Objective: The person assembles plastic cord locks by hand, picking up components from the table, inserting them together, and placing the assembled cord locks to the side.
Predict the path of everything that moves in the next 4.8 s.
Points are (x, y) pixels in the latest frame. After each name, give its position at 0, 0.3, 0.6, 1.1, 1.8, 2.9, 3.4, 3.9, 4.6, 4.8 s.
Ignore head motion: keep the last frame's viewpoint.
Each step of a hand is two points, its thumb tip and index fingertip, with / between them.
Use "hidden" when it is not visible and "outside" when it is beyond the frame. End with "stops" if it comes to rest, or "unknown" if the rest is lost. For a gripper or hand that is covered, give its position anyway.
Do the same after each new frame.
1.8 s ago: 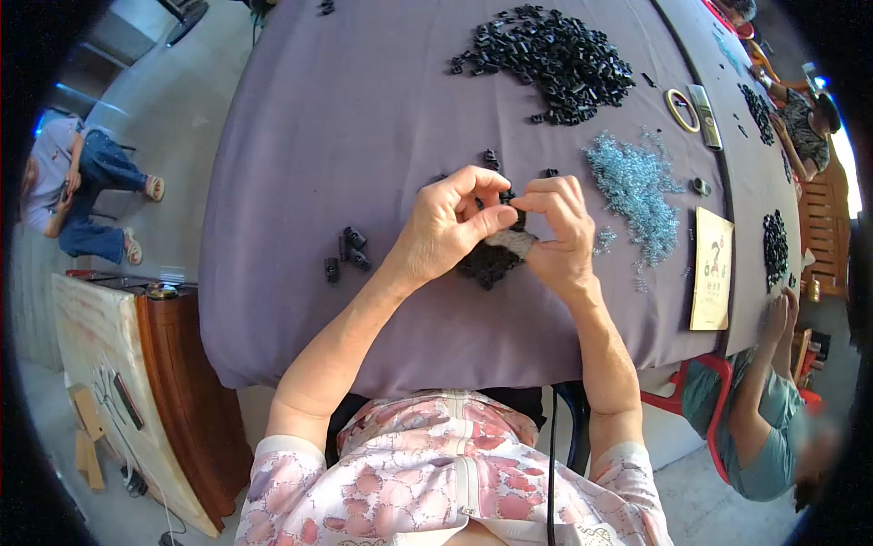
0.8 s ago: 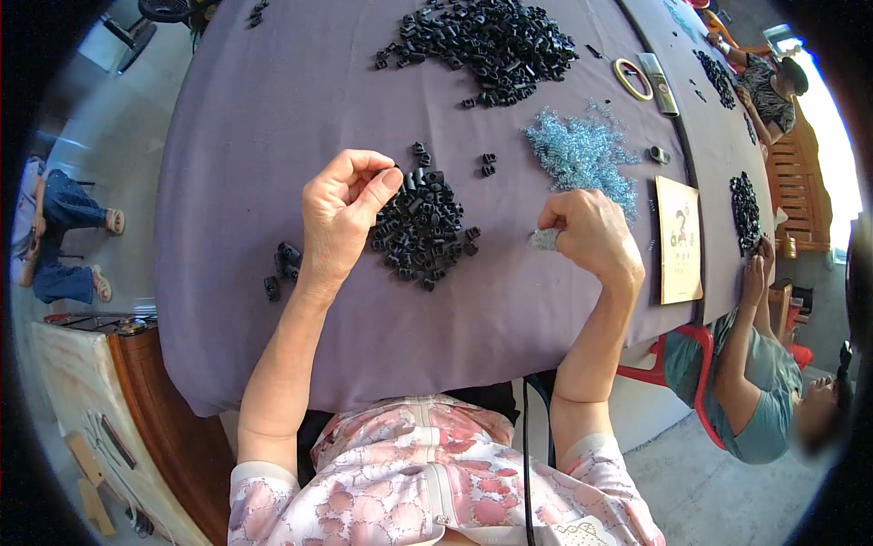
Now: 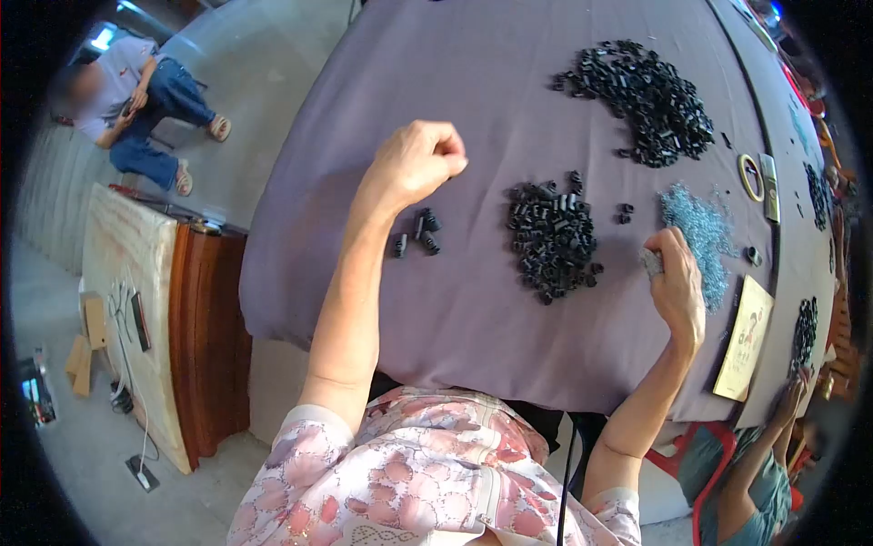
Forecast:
black plastic cord lock: (494, 192) (468, 194) (445, 197) stops
left hand: (460, 162)/(453, 161) (463, 189)/(443, 187) (578, 188)/(570, 186) (642, 234)/(648, 227) (636, 223)/(627, 229) (589, 167)/(583, 172) (589, 186)/(581, 183) (577, 209)/(575, 199) (621, 209)/(626, 199) (628, 205)/(636, 184)
right hand: (658, 263)/(656, 246) (663, 247)/(664, 229) (663, 241)/(658, 215) (650, 242)/(653, 226) (645, 248)/(650, 226) (669, 229)/(669, 225) (663, 227)/(666, 217) (657, 231)/(656, 214) stops

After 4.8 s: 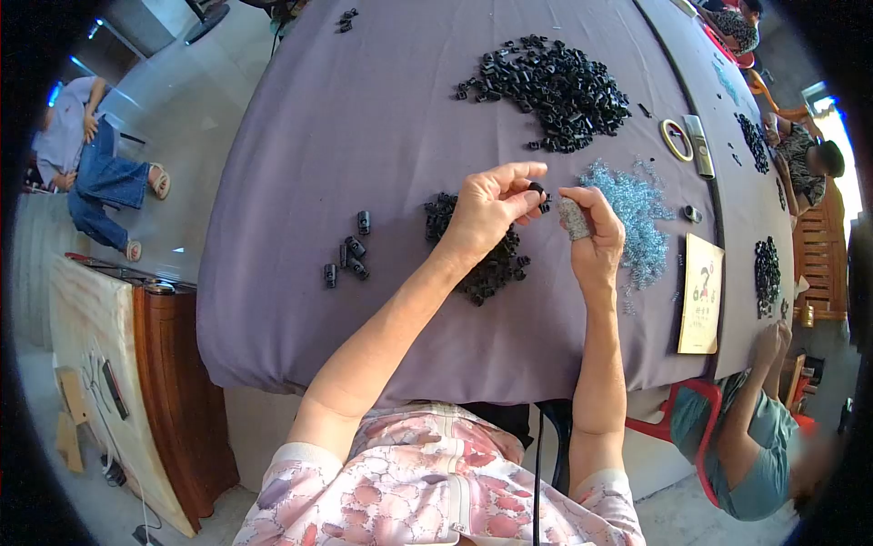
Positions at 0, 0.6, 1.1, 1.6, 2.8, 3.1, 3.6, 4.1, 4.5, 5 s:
black plastic cord lock body: (536, 190) (539, 204) (533, 196) (517, 172) (532, 189) (537, 194) (542, 206) (548, 212) (541, 217) hidden
left hand: (537, 194)/(543, 172) (534, 186)/(536, 183) (532, 183)/(541, 181) (507, 162)/(518, 163) (527, 181)/(531, 178) (531, 187)/(537, 184) (540, 204)/(544, 203) (545, 210)/(549, 212) (542, 210)/(545, 216) (541, 216)/(541, 220)
right hand: (568, 214)/(563, 195) (556, 216)/(553, 198) (548, 214)/(557, 203) (554, 220)/(547, 203) (562, 215)/(553, 192) (552, 212)/(550, 198) (549, 219)/(549, 210) (557, 220)/(561, 216) (547, 222)/(560, 224) (539, 229)/(553, 227)

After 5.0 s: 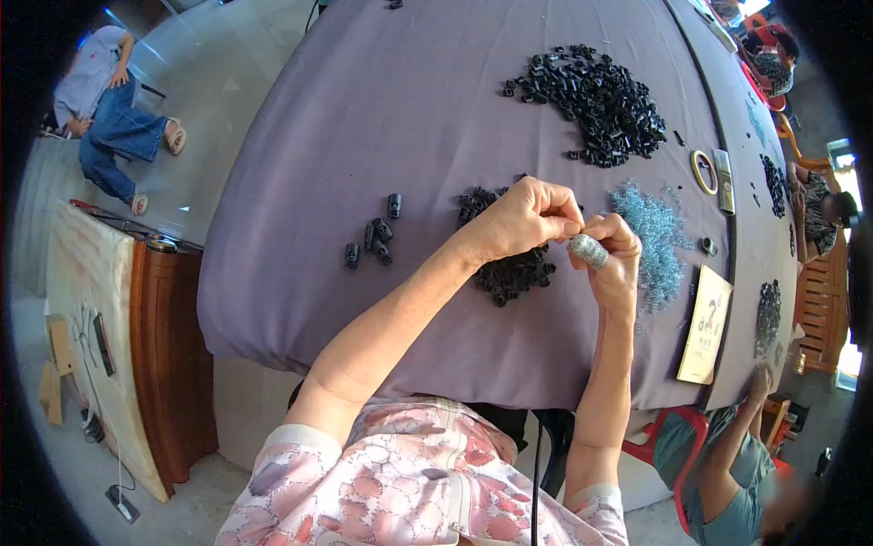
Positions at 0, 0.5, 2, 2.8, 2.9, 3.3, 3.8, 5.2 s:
black plastic cord lock body: hidden hidden (589, 225) (576, 210) hidden hidden hidden hidden
left hand: (580, 228)/(580, 232) (578, 231)/(576, 235) (588, 212)/(581, 204) (570, 207)/(565, 188) (533, 198)/(528, 192) (399, 217)/(397, 209) (405, 223)/(404, 208) (382, 233)/(375, 208)
right hand: (574, 240)/(588, 241) (576, 239)/(588, 244) (559, 233)/(588, 207) (550, 236)/(583, 195) (577, 225)/(600, 195) (585, 228)/(582, 208) (595, 231)/(588, 202) (585, 221)/(590, 208)

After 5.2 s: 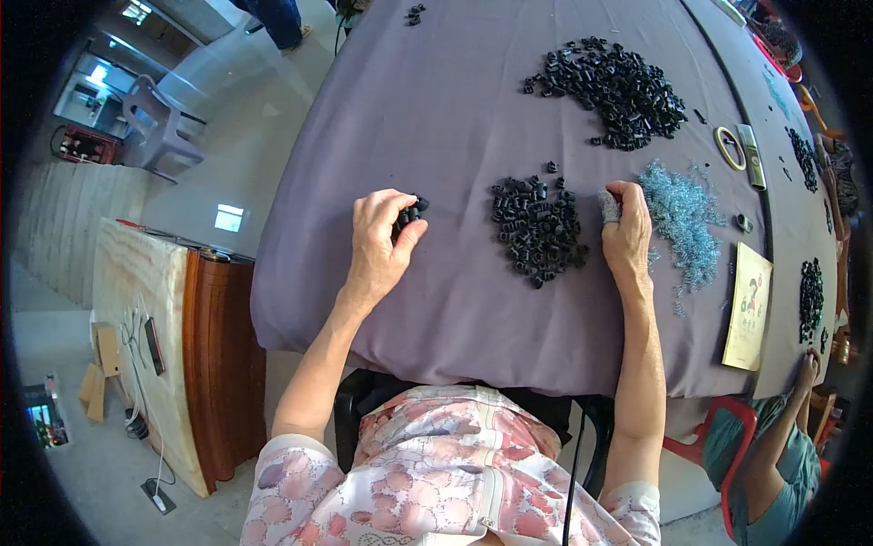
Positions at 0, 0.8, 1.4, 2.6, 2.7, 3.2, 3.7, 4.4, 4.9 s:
left hand: (422, 222)/(414, 200) (426, 202)/(427, 186) (468, 172)/(470, 158) (557, 145)/(555, 133) (552, 159)/(551, 147) (553, 179)/(552, 169) (595, 152)/(596, 142) (607, 145)/(606, 130) (593, 156)/(593, 145)

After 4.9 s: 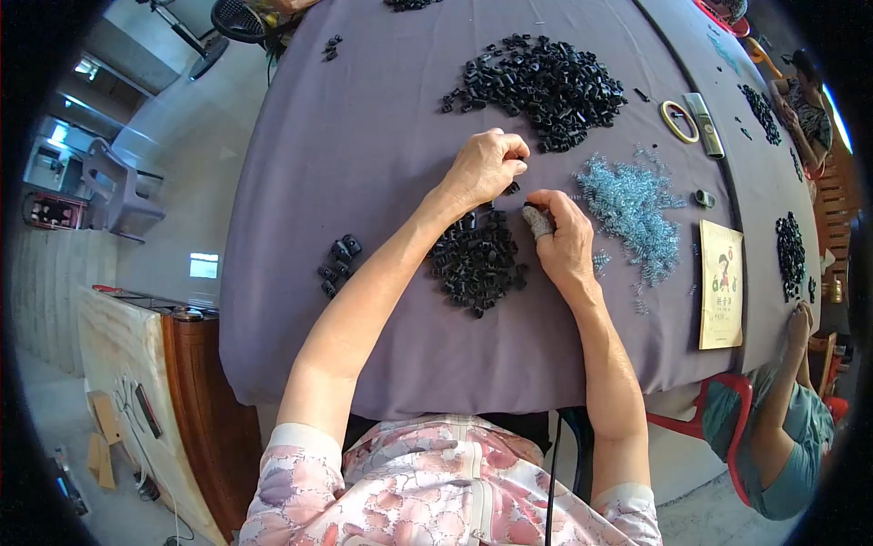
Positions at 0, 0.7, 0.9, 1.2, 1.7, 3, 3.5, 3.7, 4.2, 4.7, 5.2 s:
small black plastic plunger: (531, 205) (528, 206) (529, 205) (529, 207) hidden (510, 216) (510, 216) (510, 216) (510, 216) (505, 220) (500, 224)
black plastic cord lock body: hidden hidden hidden hidden hidden (472, 215) (486, 227) (489, 229) (467, 216) (482, 221) (488, 226)
small black plastic piece: (520, 160) (506, 183) stops
left hand: (521, 167)/(520, 155) (459, 214)/(459, 208) (472, 217)/(461, 209) (476, 227)/(469, 217) (478, 220)/(478, 211) (478, 225)/(484, 209) (485, 229)/(489, 215) (487, 235)/(491, 224) (458, 211)/(464, 206) (474, 221)/(480, 213) (484, 230)/(488, 220)
right hand: (542, 220)/(536, 200) (537, 218)/(534, 200) (538, 217)/(536, 201) (537, 218)/(536, 201) (535, 224)/(527, 207) (540, 235)/(530, 212) (518, 249)/(501, 226) (511, 245)/(504, 227) (557, 202)/(559, 207) (539, 229)/(526, 205) (509, 225)/(510, 220)

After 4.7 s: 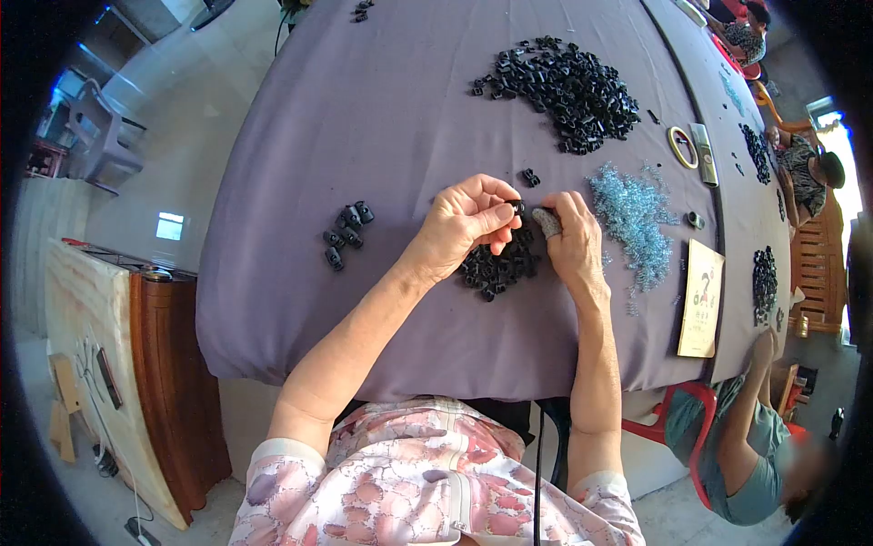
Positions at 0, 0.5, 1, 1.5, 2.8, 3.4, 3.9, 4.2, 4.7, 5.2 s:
black plastic cord lock body: (517, 206) (519, 212) (517, 214) (519, 224) hidden (533, 234) (527, 227) (522, 225) (526, 230) (527, 231)
left hand: (511, 205)/(516, 198) (516, 215)/(519, 206) (515, 217)/(519, 210) (516, 227)/(520, 219) (523, 246)/(524, 244) (525, 238)/(533, 238) (526, 231)/(527, 224) (523, 229)/(521, 215) (520, 228)/(513, 206) (520, 226)/(514, 207)
right hand: (555, 223)/(548, 198) (538, 214)/(538, 210) (533, 218)/(532, 218) (527, 224)/(533, 228) (523, 250)/(537, 249) (537, 238)/(548, 239) (528, 244)/(541, 235) (513, 247)/(522, 215) (512, 250)/(516, 219) (513, 247)/(520, 224)

